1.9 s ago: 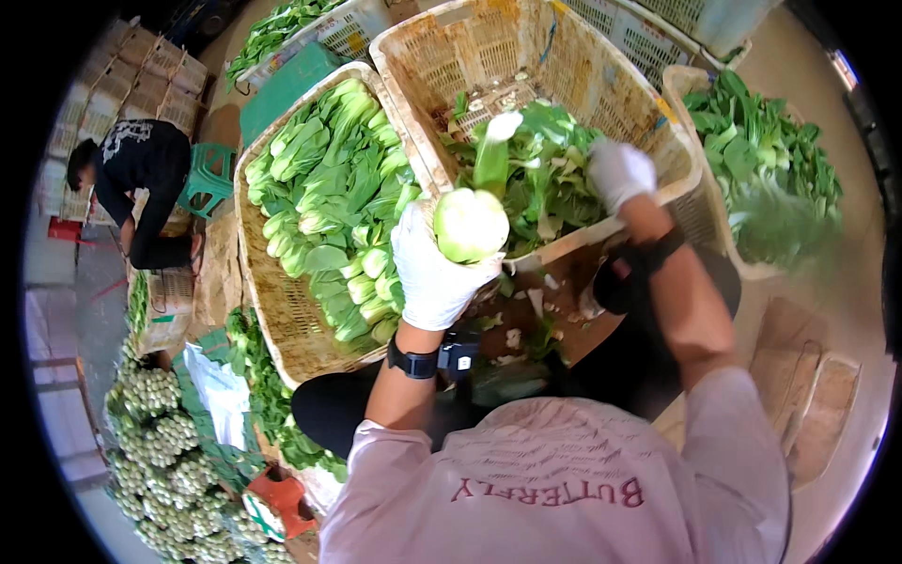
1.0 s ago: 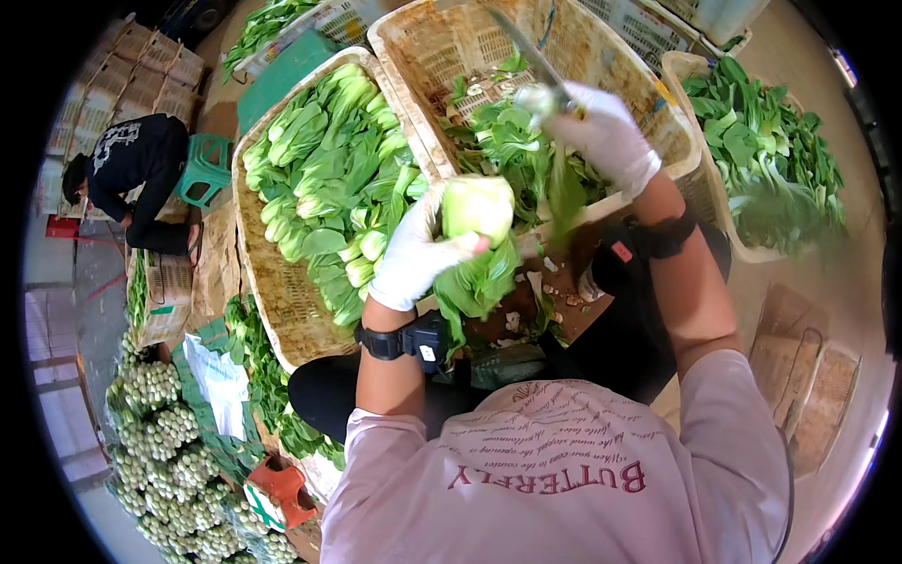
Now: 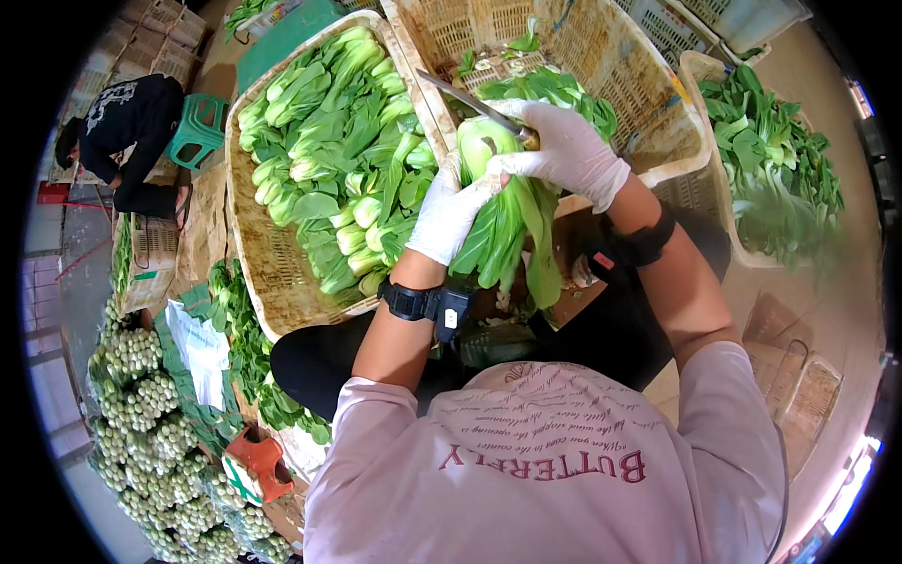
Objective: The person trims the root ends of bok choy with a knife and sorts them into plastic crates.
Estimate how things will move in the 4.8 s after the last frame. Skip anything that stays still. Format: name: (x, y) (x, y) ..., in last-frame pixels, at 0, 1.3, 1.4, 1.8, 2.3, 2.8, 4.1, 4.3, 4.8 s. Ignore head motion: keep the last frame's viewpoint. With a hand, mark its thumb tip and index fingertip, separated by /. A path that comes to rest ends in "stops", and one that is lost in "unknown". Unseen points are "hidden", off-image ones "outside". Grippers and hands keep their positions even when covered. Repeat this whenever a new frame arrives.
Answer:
kitchen knife: (482, 110) (559, 53) (559, 51) (569, 42) (570, 45) (542, 42) (516, 86) (488, 134) (509, 108)
bok choy head: (505, 197) (444, 218) (416, 219) (229, 338) hidden hidden hidden hidden hidden
bok choy head: hidden hidden hidden hidden (321, 161) (318, 164) (492, 164) (483, 180) (502, 180)
left hand: (506, 173)/(486, 144) (416, 194)/(390, 143) (387, 189)/(367, 148) (213, 365)/(219, 354) (295, 164)/(288, 157) (321, 194)/(311, 171) (507, 159)/(475, 114) (507, 158)/(482, 119) (530, 183)/(493, 133)
right hand: (496, 158)/(501, 115) (572, 84)/(567, 60) (577, 85)/(569, 61) (563, 77)/(569, 44) (567, 73)/(574, 53) (555, 78)/(549, 57) (535, 127)/(548, 108) (534, 157)/(538, 141) (593, 137)/(594, 134)

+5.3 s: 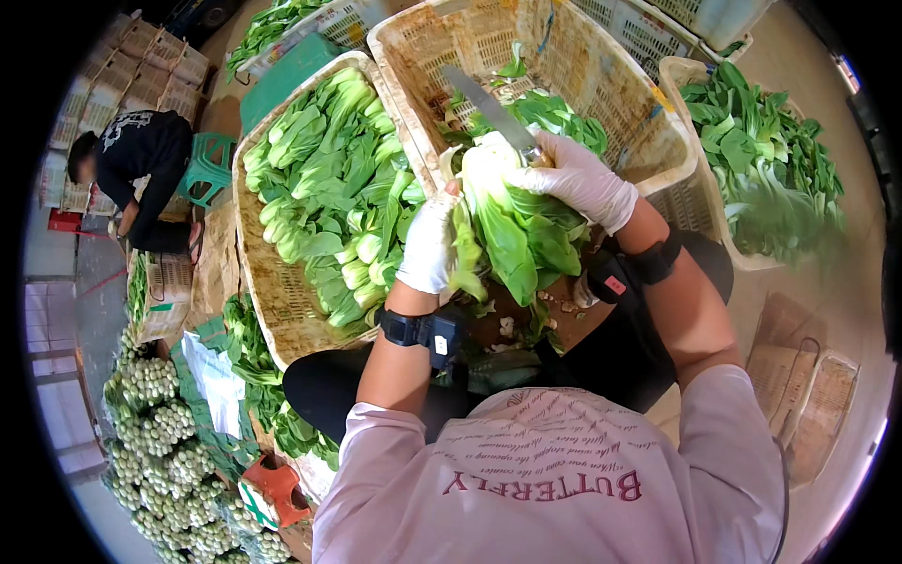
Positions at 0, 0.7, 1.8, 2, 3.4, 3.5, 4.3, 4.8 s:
kitchen knife: (499, 118) (501, 94) (475, 113) (445, 162) (476, 87) (490, 80) (461, 110) (429, 132)
bok choy head: (507, 209) (474, 222) (478, 212) (481, 226) hidden hidden hidden hidden
bok choy head: hidden hidden hidden hidden (271, 247) (297, 213) (271, 204) (382, 188)
left hand: (454, 179)/(474, 166) (437, 191)/(475, 178) (464, 192)/(457, 171) (473, 196)/(462, 175) (262, 259)/(259, 259) (290, 216)/(282, 215) (274, 219)/(290, 223) (386, 211)/(406, 214)
right hand: (507, 181)/(498, 148) (524, 161)/(513, 153) (474, 179)/(474, 148) (470, 215)/(454, 162) (487, 119)/(485, 106) (511, 120)/(512, 103) (484, 142)/(484, 128) (420, 190)/(424, 177)

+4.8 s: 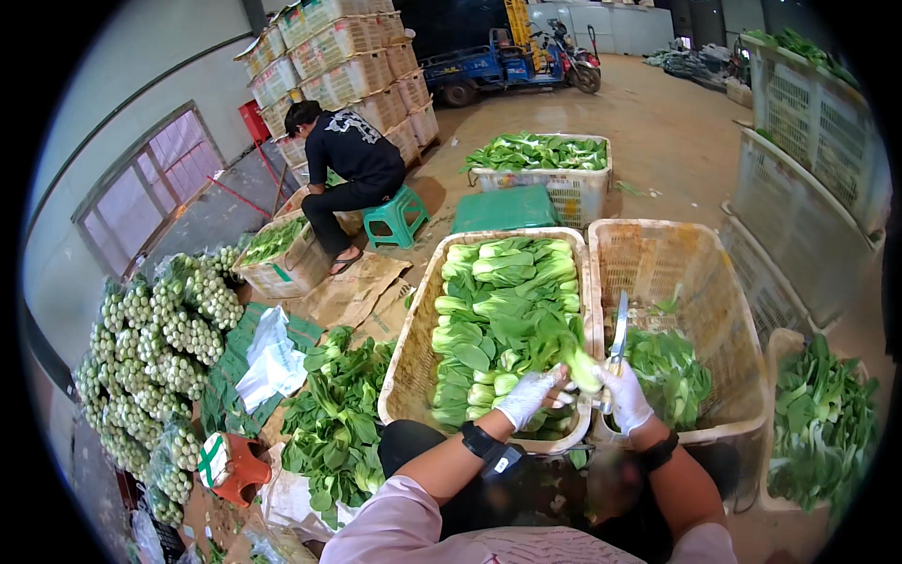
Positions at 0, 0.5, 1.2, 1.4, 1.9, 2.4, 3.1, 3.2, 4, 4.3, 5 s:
kitchen knife: (619, 336) (627, 337) (625, 391) (671, 336) (632, 355) (699, 330) (726, 330) (748, 310) (684, 334) (675, 321) (605, 390)
bok choy head: (567, 352) (556, 380) (576, 406) (589, 392) (604, 430) (597, 428) (687, 350) (663, 333) (663, 333) hidden hidden
large bok choy head: (467, 341) (467, 341) (467, 341) (467, 341) (467, 341) (467, 341) (467, 341) (467, 341) (472, 335) (459, 331) (610, 382)
left hand: (566, 369)/(570, 379) (565, 379)/(561, 354) (597, 418)/(590, 388) (623, 394)/(610, 365) (620, 418)/(621, 390) (611, 397)/(620, 378) (548, 348)/(553, 350) (485, 341)/(488, 343) (459, 323)/(451, 341) (444, 325)/(428, 329) (611, 410)/(597, 369)
right hand: (594, 369)/(597, 362) (620, 371)/(618, 360) (624, 394)/(627, 381) (660, 375)/(663, 362) (634, 391)/(643, 367) (687, 355)/(704, 340) (707, 338)/(711, 333) (727, 331)/(733, 321) (677, 346)/(686, 324) (663, 356)/(665, 339) (636, 411)/(639, 397)

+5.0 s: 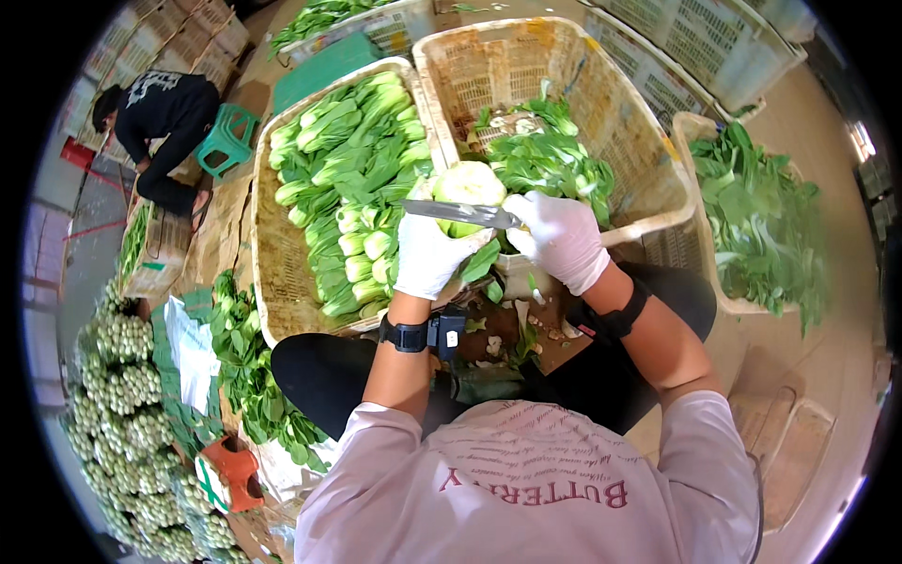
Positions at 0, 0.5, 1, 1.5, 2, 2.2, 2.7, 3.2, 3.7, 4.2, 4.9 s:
kitchen knife: (465, 213) (505, 191) (600, 130) (510, 157) (531, 127) (518, 140) (596, 90) (503, 152) (515, 186) (497, 164) (522, 202)
large bok choy head: (469, 202) (492, 217) (474, 208) (509, 245) (435, 174) (443, 182) (490, 213) (502, 255) (548, 290) (479, 271) (482, 281)
left hand: (488, 235)/(452, 191) (511, 234)/(471, 195) (500, 246)/(447, 178) (503, 238)/(480, 194) (472, 224)/(458, 185) (488, 230)/(499, 209) (511, 235)/(453, 184) (490, 218)/(469, 179) (467, 236)/(485, 226) (469, 209)/(489, 206) (495, 236)/(495, 209)
right hand: (518, 227)/(514, 209) (541, 212)/(541, 202) (606, 164)/(612, 166) (528, 208)/(520, 180) (529, 179)/(525, 181) (511, 199)/(515, 193) (558, 179)/(563, 167) (517, 220)/(504, 182) (548, 257)/(517, 223) (512, 218)/(506, 184) (529, 231)/(512, 197)

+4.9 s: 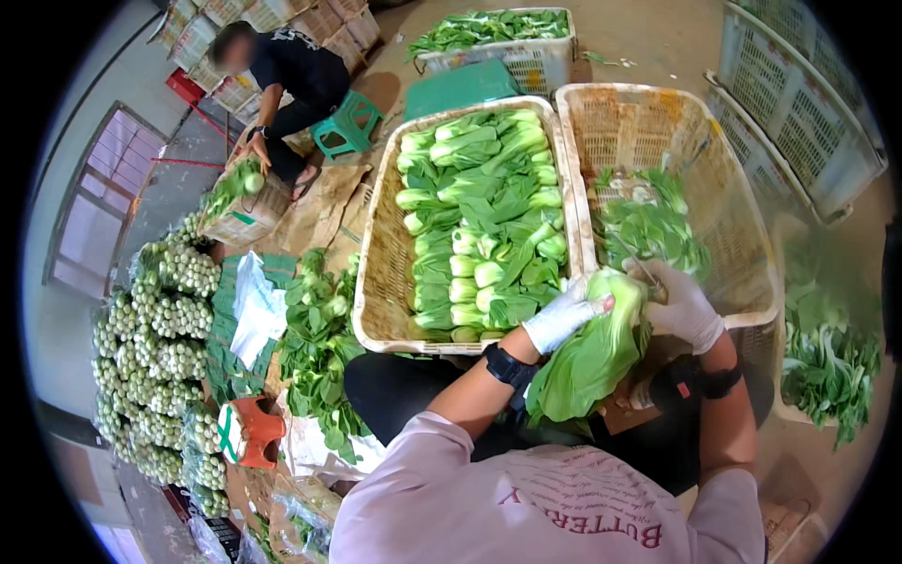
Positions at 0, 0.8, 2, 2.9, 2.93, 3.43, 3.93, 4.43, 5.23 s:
kitchen knife: (644, 275) (684, 157) hidden (596, 202) (598, 202) (593, 229) (592, 216) (613, 205) (672, 210)
large bok choy head: (595, 338) (419, 262) hidden hidden hidden hidden hidden hidden hidden
bok choy head: hidden hidden (492, 276) (486, 254) (487, 252) (550, 266) (558, 283) (586, 289) (574, 297)
left hand: (616, 301)/(615, 273) (367, 274)/(384, 257) (491, 278)/(481, 271) (465, 261)/(449, 242) (467, 261)/(451, 242) (569, 276)/(528, 211) (576, 291)/(543, 229) (557, 278)/(574, 240) (574, 315)/(579, 269)
right hand: (644, 303)/(636, 268) (672, 196)/(673, 182) (640, 239)/(635, 212) (625, 247)/(623, 221) (622, 246)/(621, 219) (571, 282)/(572, 251) (581, 268)/(584, 250) (593, 276)/(587, 239) (667, 224)/(670, 209)

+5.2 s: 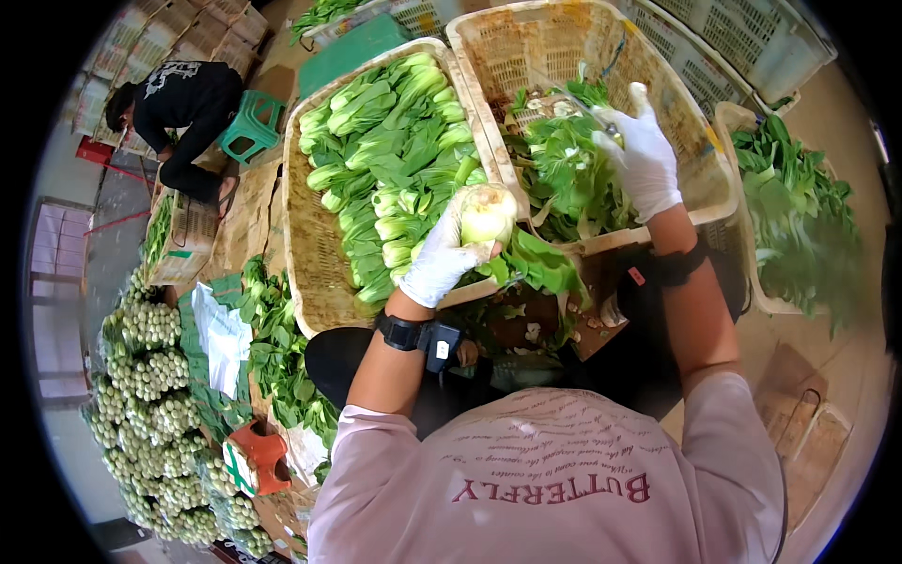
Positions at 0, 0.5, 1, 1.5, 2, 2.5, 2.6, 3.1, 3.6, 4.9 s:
kitchen knife: (592, 114) (500, 229) (568, 134) (514, 150) (509, 180) (581, 122) (611, 95) (547, 120) (553, 98) (544, 150)
bok choy head: (500, 234) (508, 225) (508, 208) (514, 245) (516, 256) (496, 265) (490, 245) (478, 214) (492, 216) (512, 206)
left hand: (504, 254)/(499, 201) (535, 247)/(513, 206) (517, 210)/(507, 171) (527, 233)/(513, 199) (530, 242)/(524, 212) (481, 244)/(514, 208) (453, 217)/(494, 188) (445, 185)/(461, 172) (450, 184)/(468, 174) (472, 193)/(460, 184)
right hand: (589, 130)/(589, 114) (545, 234)/(550, 219) (567, 181)/(567, 170) (530, 217)/(531, 193) (548, 225)/(531, 205) (577, 175)/(567, 160) (598, 136)/(600, 124) (533, 189)/(533, 185) (537, 171)/(541, 168) (528, 165)/(531, 155)

